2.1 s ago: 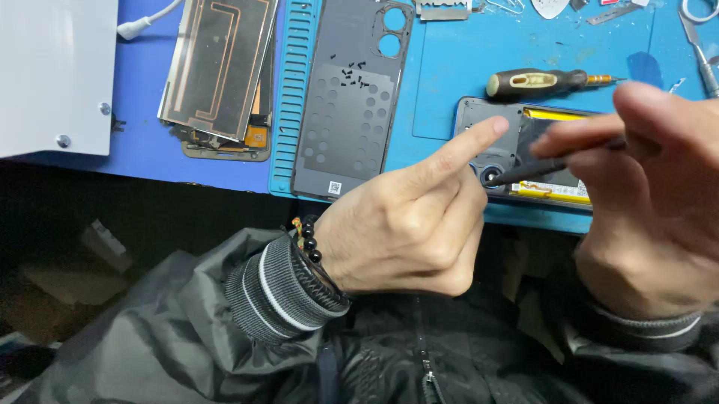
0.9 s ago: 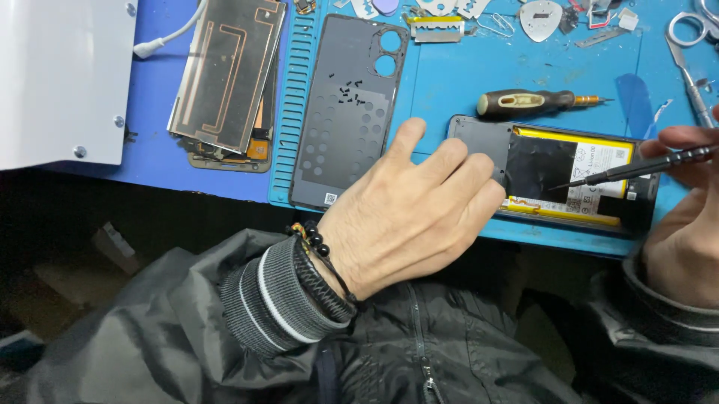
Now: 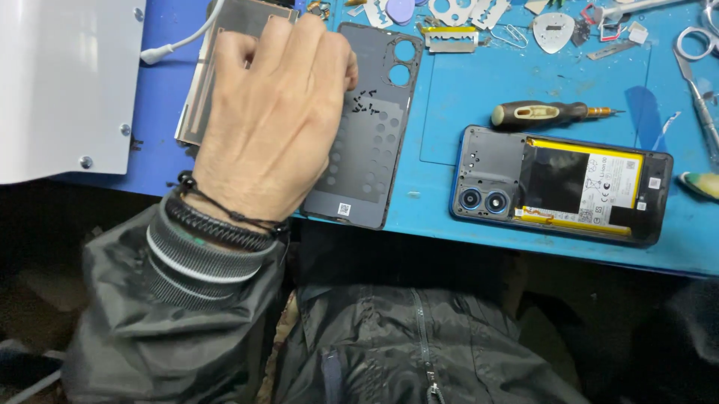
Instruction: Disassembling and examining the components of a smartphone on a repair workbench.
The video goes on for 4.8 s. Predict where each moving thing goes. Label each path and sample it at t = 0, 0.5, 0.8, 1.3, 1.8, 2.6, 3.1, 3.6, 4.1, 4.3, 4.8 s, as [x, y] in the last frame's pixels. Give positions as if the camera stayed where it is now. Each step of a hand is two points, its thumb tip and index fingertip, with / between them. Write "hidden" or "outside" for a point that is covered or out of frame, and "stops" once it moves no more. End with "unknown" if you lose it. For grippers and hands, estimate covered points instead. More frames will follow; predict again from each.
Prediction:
slim black precision screwdriver: [639, 185] [629, 186] [583, 157] [561, 172] [553, 172] [538, 171] [547, 159] [562, 160] [547, 166] [545, 163] [544, 137]
left hand: [335, 68]/[338, 68] [473, 236]/[470, 133] [476, 237]/[474, 134] [490, 242]/[475, 137] [515, 194]/[518, 163] [520, 193]/[550, 167] [473, 224]/[467, 123] [475, 240]/[464, 150] [467, 153]/[451, 181] [461, 145]/[457, 160] [454, 149]/[454, 153]

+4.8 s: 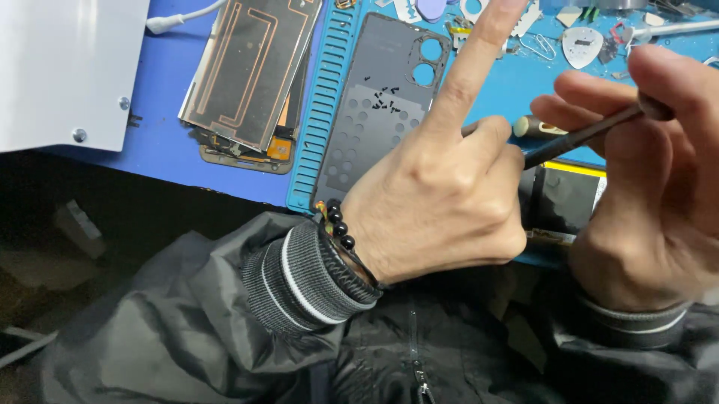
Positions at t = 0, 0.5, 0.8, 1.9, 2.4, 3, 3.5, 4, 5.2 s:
slim black precision screwdriver: [579, 137] [566, 143] [575, 155] [703, 169] [686, 170] [684, 170] outside [704, 124] [637, 123]
left hand: [479, 147]/[479, 152] [488, 141]/[482, 153] [515, 170]/[509, 164] [540, 167]/[548, 156] [374, 81]/[378, 68] [377, 100]/[383, 81] [491, 194]/[486, 89] [519, 259]/[524, 125] [516, 258]/[533, 136]
right hand: [632, 119]/[661, 62] [586, 108]/[662, 84] [572, 146]/[653, 84] outside outside outside outside outside [643, 120]/outside

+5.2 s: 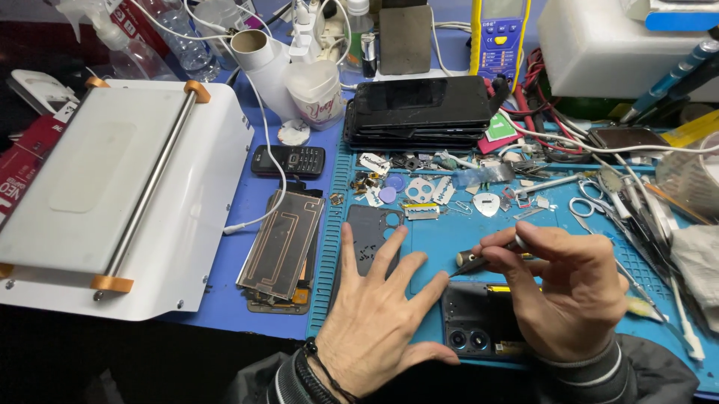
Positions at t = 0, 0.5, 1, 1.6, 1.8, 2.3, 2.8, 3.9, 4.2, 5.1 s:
slim black precision screwdriver: [485, 259] [485, 254] [487, 262] [466, 270] [461, 275] [457, 267] [458, 271] [451, 275] stops
left hand: [461, 358]/[445, 272] [457, 357]/[430, 268] [458, 356]/[426, 276] [454, 357]/[432, 276] [455, 360]/[443, 276] [457, 302]/[455, 247] [462, 298]/[448, 270] [424, 287]/[437, 278] [425, 286]/[430, 288] [427, 288]/[432, 283]
right hand: [492, 257]/[534, 230] [491, 248]/[531, 227] [500, 250]/[523, 224] [478, 283]/[508, 250] [473, 285]/[499, 255] [461, 285]/[472, 247] [447, 290]/[471, 255] [458, 285]/[449, 241] [468, 278]/[455, 242] [450, 276]/[456, 240]

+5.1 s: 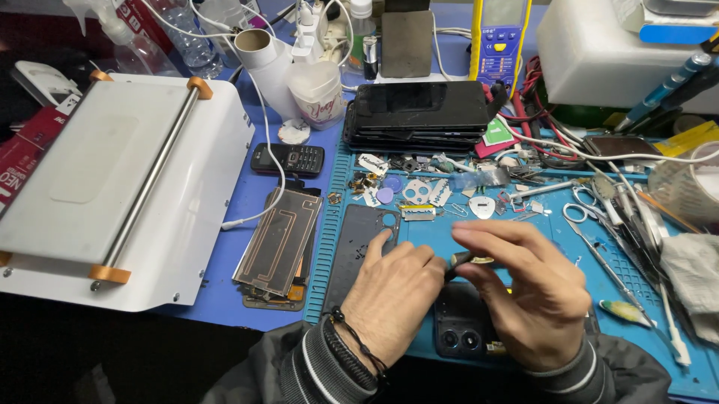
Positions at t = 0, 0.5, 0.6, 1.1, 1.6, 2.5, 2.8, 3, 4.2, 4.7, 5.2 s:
slim black precision screwdriver: [453, 270] [455, 276] [458, 267] [456, 272] [459, 272] [461, 263] [511, 258] [542, 281] [546, 315] [515, 327] [476, 326]
left hand: [429, 286]/[434, 282] [434, 286]/[434, 280] [428, 288]/[437, 278] [430, 285]/[434, 279] [432, 283]/[434, 275] [433, 283]/[436, 273] [427, 287]/[435, 275] [431, 279]/[435, 272] [454, 364]/[429, 294] [467, 379]/[431, 295] [460, 369]/[435, 286]
right hand: [454, 272]/[461, 236] [465, 272]/[464, 238] [473, 263]/[456, 233] [460, 270]/[467, 236] [476, 266]/[471, 221] [468, 266]/[464, 223] [532, 255]/[555, 213] [561, 271]/[606, 239] [580, 297]/[571, 301] [538, 303]/[536, 310] [486, 351]/[514, 321]

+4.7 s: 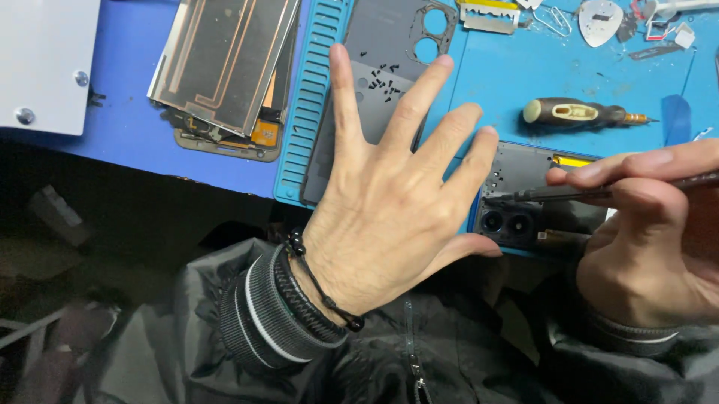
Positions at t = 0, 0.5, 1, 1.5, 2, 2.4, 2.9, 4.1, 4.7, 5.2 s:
slim black precision screwdriver: [595, 193] [590, 200] [576, 181] [563, 164] [586, 179] [572, 179] [612, 167] [569, 172] [556, 190] [562, 156]
left hand: [499, 248]/[486, 131] [498, 239]/[508, 117] [566, 182]/[516, 165] [497, 171]/[523, 151] [488, 170]/[493, 166] [499, 162]/[499, 153] [496, 160]/[498, 149] [490, 168]/[496, 154] [500, 158]/[492, 163] [495, 156]/[484, 166]
right hand: [664, 164]/[646, 173] [585, 239]/[704, 210] [613, 233]/[605, 171] [585, 187]/[683, 137] [583, 183]/[677, 171] [574, 175]/[644, 109] [630, 198]/[635, 116] [585, 164]/[607, 104] [568, 183]/[617, 147] [567, 165]/[604, 114]

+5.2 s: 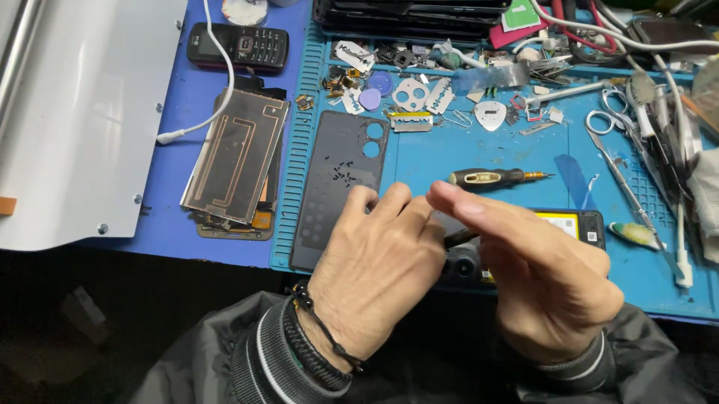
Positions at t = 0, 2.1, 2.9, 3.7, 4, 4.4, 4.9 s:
slim black precision screwdriver: [458, 238] [617, 204] hidden hidden hidden hidden hidden
brown and yellow handled screwdriver: [497, 178] [497, 178] [564, 230] [525, 268] stops
left hand: [429, 239]/[424, 247] [447, 302]/[423, 213] [439, 303]/[407, 226] [437, 301]/[401, 237] stops
right hand: [467, 243]/[472, 210] [631, 220]/[616, 189] [563, 233]/[541, 212] [471, 274]/[503, 249] stops

